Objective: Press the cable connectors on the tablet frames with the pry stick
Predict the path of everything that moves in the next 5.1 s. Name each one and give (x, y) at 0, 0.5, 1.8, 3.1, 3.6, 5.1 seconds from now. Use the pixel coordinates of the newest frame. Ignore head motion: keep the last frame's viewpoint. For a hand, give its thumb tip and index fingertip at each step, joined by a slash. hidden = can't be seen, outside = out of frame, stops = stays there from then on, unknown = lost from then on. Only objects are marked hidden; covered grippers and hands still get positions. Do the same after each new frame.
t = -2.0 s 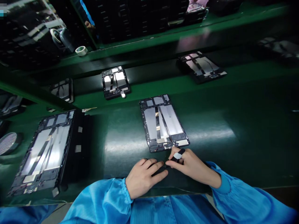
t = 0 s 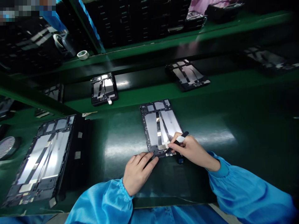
black pry stick with white tape: (178, 141) (178, 141) (181, 128) (200, 152) (165, 156) (177, 154)
open tablet frame with flex cables: (104, 88) (104, 88) (92, 87) (161, 129) (159, 131) (160, 128)
left hand: (152, 164)/(157, 158) (155, 162)/(161, 155) (92, 90)/(92, 93) (150, 162)/(145, 146) (154, 158)/(156, 153) (146, 164)/(153, 156)
right hand: (167, 143)/(170, 147) (167, 143)/(171, 147) (172, 125)/(169, 127) (188, 154)/(185, 141) (157, 158)/(149, 152) (165, 153)/(155, 145)

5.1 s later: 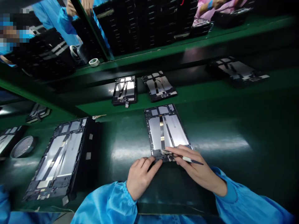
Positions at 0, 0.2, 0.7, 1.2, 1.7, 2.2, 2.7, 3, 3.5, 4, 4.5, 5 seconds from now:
black pry stick with white tape: (186, 159) (184, 164) (188, 166) (192, 165) (195, 167) (189, 171) (167, 138) (166, 138) (166, 139) (182, 146) (182, 145) (184, 144)
left hand: (153, 167)/(161, 160) (154, 167)/(161, 160) (153, 167)/(161, 160) (153, 169)/(160, 162) (161, 182)/(168, 176) (171, 195)/(180, 191) (155, 168)/(157, 164) (156, 168)/(158, 164) (153, 168)/(160, 163) (152, 168)/(160, 161) (152, 166)/(161, 160) (156, 168)/(161, 162)
right hand: (173, 157)/(164, 148) (173, 162)/(167, 160) (176, 162)/(172, 163) (179, 161)/(174, 160) (179, 169)/(177, 169) (178, 175)/(183, 178) (156, 149)/(162, 149) (155, 149)/(161, 150) (155, 148)/(161, 149) (172, 150)/(175, 154) (171, 147)/(174, 151) (174, 146)/(178, 152)

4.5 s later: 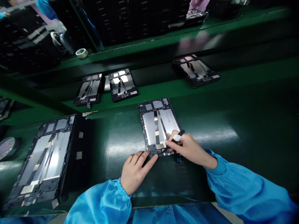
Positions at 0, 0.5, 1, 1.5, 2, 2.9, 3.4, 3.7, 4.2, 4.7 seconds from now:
black pry stick with white tape: (176, 139) (178, 138) (189, 132) (180, 126) (191, 128) (171, 157) (170, 157) (170, 160) (177, 161) (184, 162)
open tablet frame with flex cables: (160, 126) (160, 126) (152, 77) (148, 74) stops
open tablet frame with flex cables: (122, 85) (122, 85) (122, 85) (115, 83) (159, 134) (166, 128) stops
left hand: (147, 162)/(155, 155) (150, 164)/(155, 157) (153, 93)/(151, 88) (105, 87)/(102, 89) (135, 143)/(135, 135) (156, 157)/(159, 156) (155, 159)/(156, 159) (149, 164)/(155, 157) stops
right hand: (165, 142)/(168, 146) (168, 141)/(172, 146) (180, 128)/(181, 132) (173, 123)/(169, 125) (185, 124)/(178, 118) (162, 154)/(154, 151) (162, 156)/(155, 150) (162, 155)/(153, 151) (167, 156)/(158, 146) (173, 160)/(169, 160)

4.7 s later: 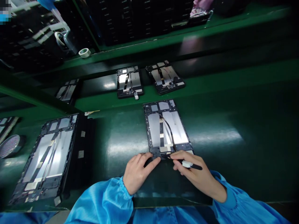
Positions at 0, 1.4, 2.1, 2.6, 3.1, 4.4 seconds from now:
black pry stick with white tape: (185, 164) (184, 171) (166, 135) (166, 135) (182, 141) (182, 144)
left hand: (151, 163)/(159, 157) (165, 192)/(174, 190) (151, 166)/(155, 161) (151, 165)/(155, 160) (151, 165)/(158, 159) (153, 162)/(163, 156)
right hand: (174, 161)/(170, 161) (173, 177)/(178, 180) (155, 145)/(160, 145) (155, 146)/(160, 146) (170, 142)/(173, 145) (171, 145)/(174, 149)

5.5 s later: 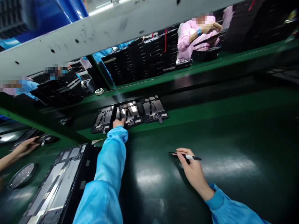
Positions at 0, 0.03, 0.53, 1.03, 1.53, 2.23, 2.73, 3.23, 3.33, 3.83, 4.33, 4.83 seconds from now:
black pry stick with white tape: (186, 156) (185, 156) (191, 157) (197, 171) (168, 193) (166, 195) (180, 198) (185, 194) (184, 197) (178, 202) (188, 222) (167, 169)
open tablet frame with flex cables: (128, 114) (128, 114) (140, 150) (162, 162) (162, 159) stops
left hand: (127, 115)/(123, 114) (125, 116)/(121, 115) (125, 149)/(123, 148) (147, 195)/(147, 177) (155, 195)/(156, 194) (147, 203)/(155, 194) (149, 199)/(156, 192) (148, 200)/(156, 192) (147, 201)/(156, 194) (147, 204)/(155, 197) outside (152, 208)/(157, 202)
right hand: (178, 153)/(177, 152) (178, 152)/(176, 151) (183, 150)/(177, 143) (190, 171)/(186, 158) (159, 190)/(151, 184) (165, 192)/(150, 179) (169, 193)/(161, 185) (174, 189)/(171, 191) (171, 193)/(166, 192) (166, 200)/(162, 198) outside (156, 179)/(162, 178)

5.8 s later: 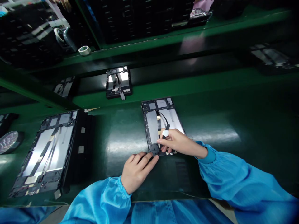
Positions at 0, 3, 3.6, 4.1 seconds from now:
black pry stick with white tape: (165, 134) (188, 131) (207, 134) (174, 152)
open tablet frame with flex cables: (46, 152) (89, 145) (168, 126) (167, 124)
left hand: (149, 162)/(156, 156) (57, 156)/(58, 153) (155, 151)/(153, 142) (158, 154)/(160, 154)
right hand: (155, 142)/(159, 143) (178, 128)/(171, 124) (196, 130)/(191, 121) (165, 151)/(158, 145)

